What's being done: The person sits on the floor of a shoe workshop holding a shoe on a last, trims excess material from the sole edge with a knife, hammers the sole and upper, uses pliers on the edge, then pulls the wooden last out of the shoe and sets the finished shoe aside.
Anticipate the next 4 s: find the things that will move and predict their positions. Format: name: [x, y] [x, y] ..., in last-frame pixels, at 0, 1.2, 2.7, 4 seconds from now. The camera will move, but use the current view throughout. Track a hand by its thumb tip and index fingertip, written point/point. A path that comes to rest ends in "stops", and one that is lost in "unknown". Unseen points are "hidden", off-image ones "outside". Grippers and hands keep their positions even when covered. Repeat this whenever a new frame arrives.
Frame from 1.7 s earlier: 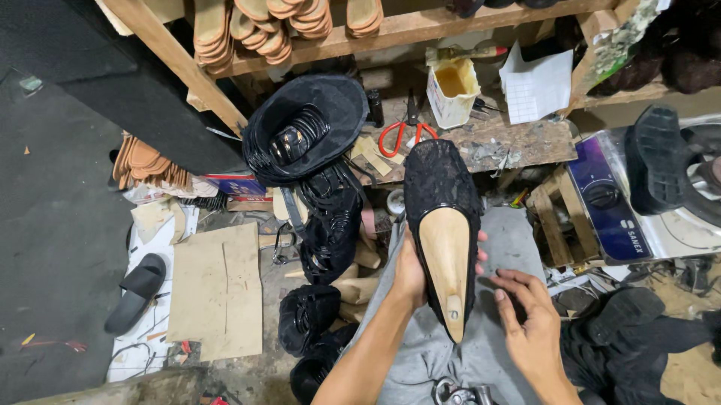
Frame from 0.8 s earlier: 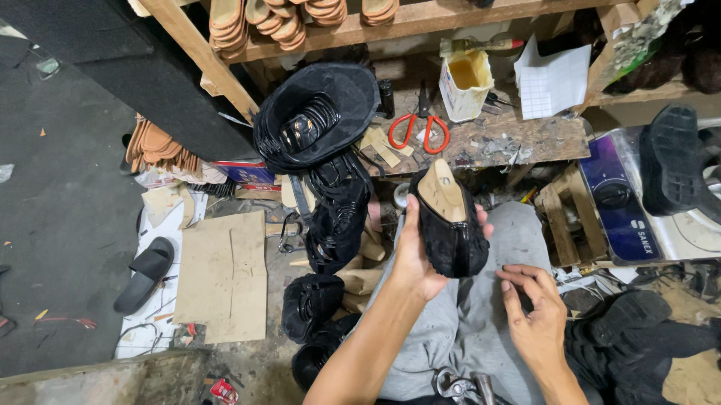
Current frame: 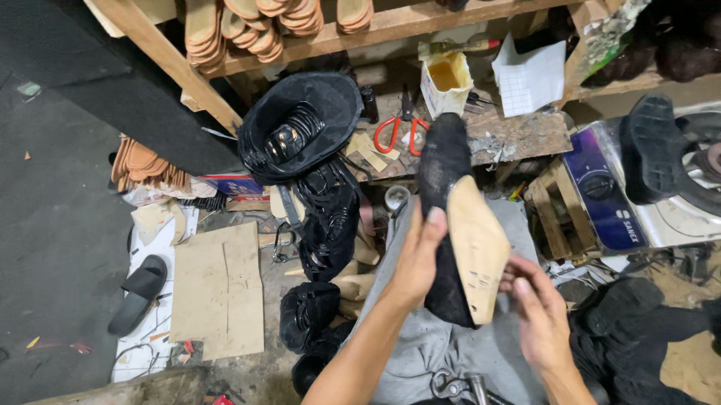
black shoe on a wooden last: [460, 225] [491, 247] [543, 280] [466, 261]
stack of black shoe uppers: [300, 124] [300, 124] [300, 124] [245, 161]
left hand: [438, 211]/[439, 180] [397, 220]/[417, 223] [467, 274]/[468, 242] [211, 217]/[197, 209]
right hand: [519, 279]/[508, 254] [563, 258]/[567, 232] [625, 317]/[623, 306] [530, 271]/[552, 247]

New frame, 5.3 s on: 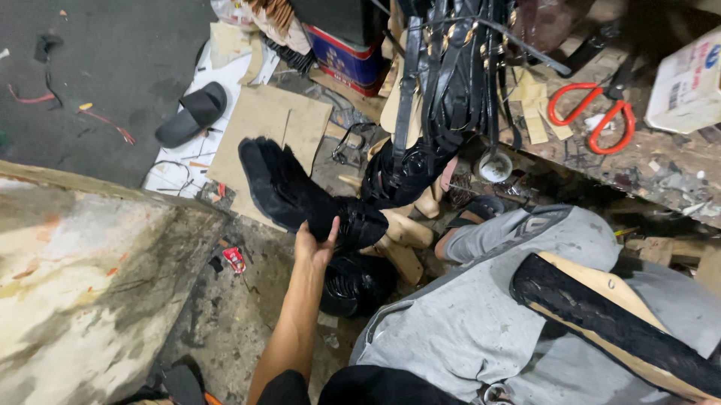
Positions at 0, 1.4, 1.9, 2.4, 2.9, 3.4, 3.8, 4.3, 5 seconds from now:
black shoe on a wooden last: hidden hidden [617, 340] [577, 308] [560, 292] [559, 300] [554, 300] [558, 306] [556, 307]
stack of black shoe uppers: [287, 189] [362, 142] [363, 154] stops
bundle of black straps with gold buckles: [453, 68] [453, 68] [453, 68] [471, 60] [491, 21] [491, 15] [498, 7] [511, 8] [509, 6]
left hand: [307, 213]/[320, 201] [365, 144]/[348, 138] [365, 117]/[350, 90] [410, 77]/[400, 56] [521, 75]/[445, 16] [431, 54]/outside [437, 11]/[441, 14] outside [425, 2]/[427, 10]

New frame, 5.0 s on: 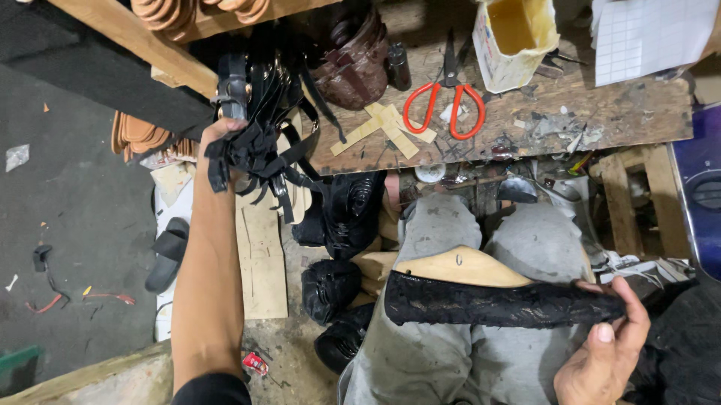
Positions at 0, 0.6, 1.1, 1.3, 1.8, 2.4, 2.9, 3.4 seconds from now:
black shoe on a wooden last: [498, 296] [466, 283] stops
bundle of black straps with gold buckles: [259, 113] [267, 117] [266, 107] [262, 108] [268, 101] [286, 86] [299, 93] [314, 131]
white gridded paper sheet: [651, 39] [651, 39] [651, 39] [651, 39] [651, 39] outside [668, 12] [610, 61]
left hand: [245, 108]/[252, 111] [258, 136]/[263, 137] [277, 145]/[286, 139] [277, 146]/[288, 138] [291, 139]/[263, 118] [324, 134]/[264, 108] [327, 127]/[262, 107] [289, 162]/[248, 139]
right hand: [606, 328]/[617, 289] [395, 141]/[377, 92] [333, 69]/[312, 25] [320, 38]/[312, 20] [401, 125]/[402, 108] [607, 29]/[636, 15] [616, 48]/[650, 29] [625, 287]/[615, 285]

